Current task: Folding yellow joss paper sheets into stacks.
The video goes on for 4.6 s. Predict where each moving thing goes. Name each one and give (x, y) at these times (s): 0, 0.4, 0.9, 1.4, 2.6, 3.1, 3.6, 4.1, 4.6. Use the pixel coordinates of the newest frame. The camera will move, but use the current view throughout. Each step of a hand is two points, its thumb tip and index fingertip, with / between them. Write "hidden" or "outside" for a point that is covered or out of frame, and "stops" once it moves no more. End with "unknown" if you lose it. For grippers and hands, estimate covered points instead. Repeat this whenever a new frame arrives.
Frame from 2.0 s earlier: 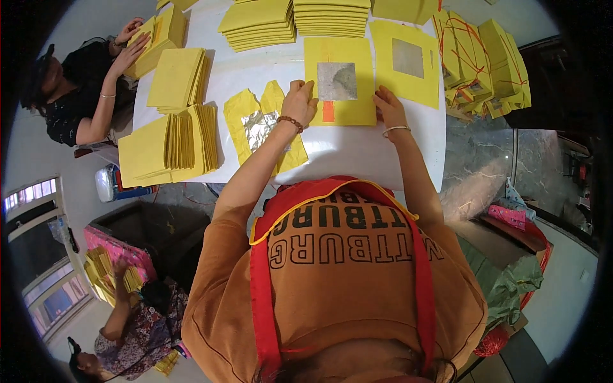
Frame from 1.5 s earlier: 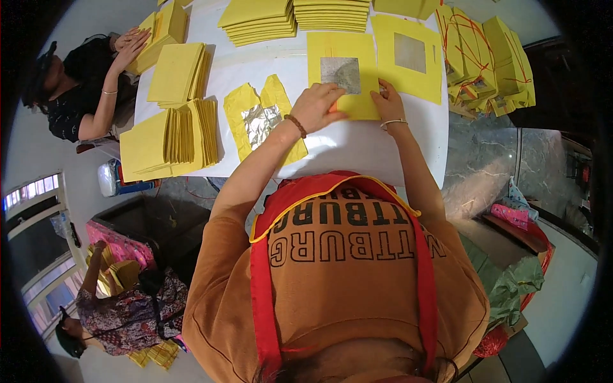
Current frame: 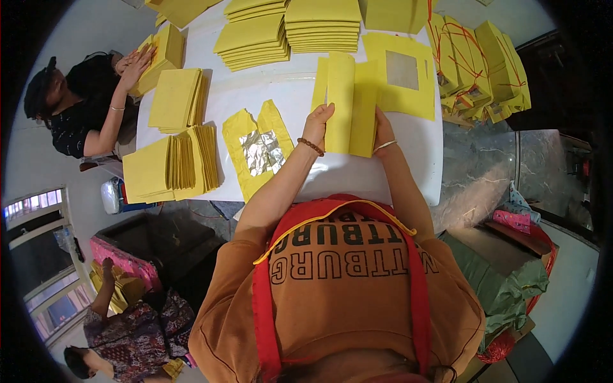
left hand: (330, 106)/(335, 110) (328, 108)/(334, 111) (329, 108)/(333, 111) (331, 110)/(334, 111) (312, 91)/(321, 92) (314, 98)/(324, 99) (316, 96)/(327, 98) (315, 97)/(326, 100) (322, 96)/(326, 98)

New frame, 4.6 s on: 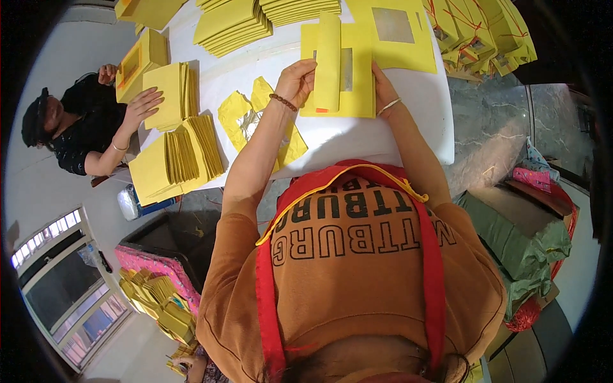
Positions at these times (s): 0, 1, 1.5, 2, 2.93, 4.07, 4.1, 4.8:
stack of yellow joss paper with silver foil square and orange stripe: (339, 70) (330, 71) (339, 71) (351, 67) (367, 86) (342, 63) (344, 65) (342, 85)
left hand: (312, 61)/(317, 63) (350, 120)/(349, 71) (361, 117)/(360, 74) (326, 75)/(323, 57) (327, 99)/(316, 57) (298, 84)/(282, 75) (292, 85)/(272, 78) (344, 78)/(340, 70)
right hand: (372, 62)/(352, 62) (374, 62)/(353, 64) (366, 70)/(350, 73) (386, 78)/(369, 68) (404, 104)/(408, 89) (359, 79)/(361, 64) (360, 79)/(362, 63) (358, 70)/(355, 63)

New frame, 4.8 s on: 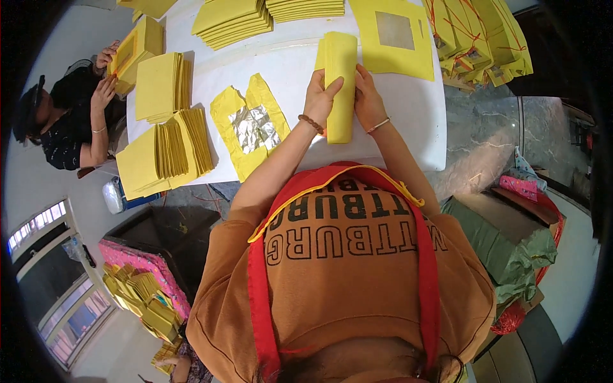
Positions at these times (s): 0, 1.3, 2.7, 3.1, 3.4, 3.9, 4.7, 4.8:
left hand: (342, 79)/(337, 72) (333, 81)/(334, 83) stops
right hand: (356, 73)/(352, 65) (372, 82)/(355, 76) (350, 93)/(348, 86) (360, 89)/(362, 76) (364, 93)/(371, 74) (355, 91)/(355, 92) (363, 96)/(368, 80) (363, 98)/(366, 82)

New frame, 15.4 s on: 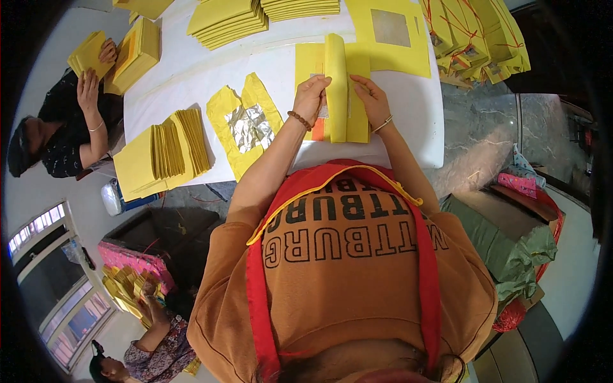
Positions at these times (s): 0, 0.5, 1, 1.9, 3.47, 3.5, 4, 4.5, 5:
stack of yellow joss paper with silver foil square and orange stripe: (335, 91) (336, 91) (336, 90) (336, 90) (392, 98) (386, 99) (369, 109) (376, 113) (376, 112)
left hand: (330, 79)/(332, 83) (330, 79)/(332, 82) (328, 81)/(334, 84) (336, 88)/(335, 71) (370, 102)/(360, 80) (366, 105)/(355, 82) (325, 96)/(337, 96) (358, 112)/(355, 97) (353, 114)/(351, 97)
right hand: (357, 86)/(350, 78) (356, 85)/(349, 80) (356, 85)/(351, 80) (356, 85)/(354, 83) (423, 96)/(413, 83) (420, 95)/(411, 81) (396, 105)/(402, 85) stops

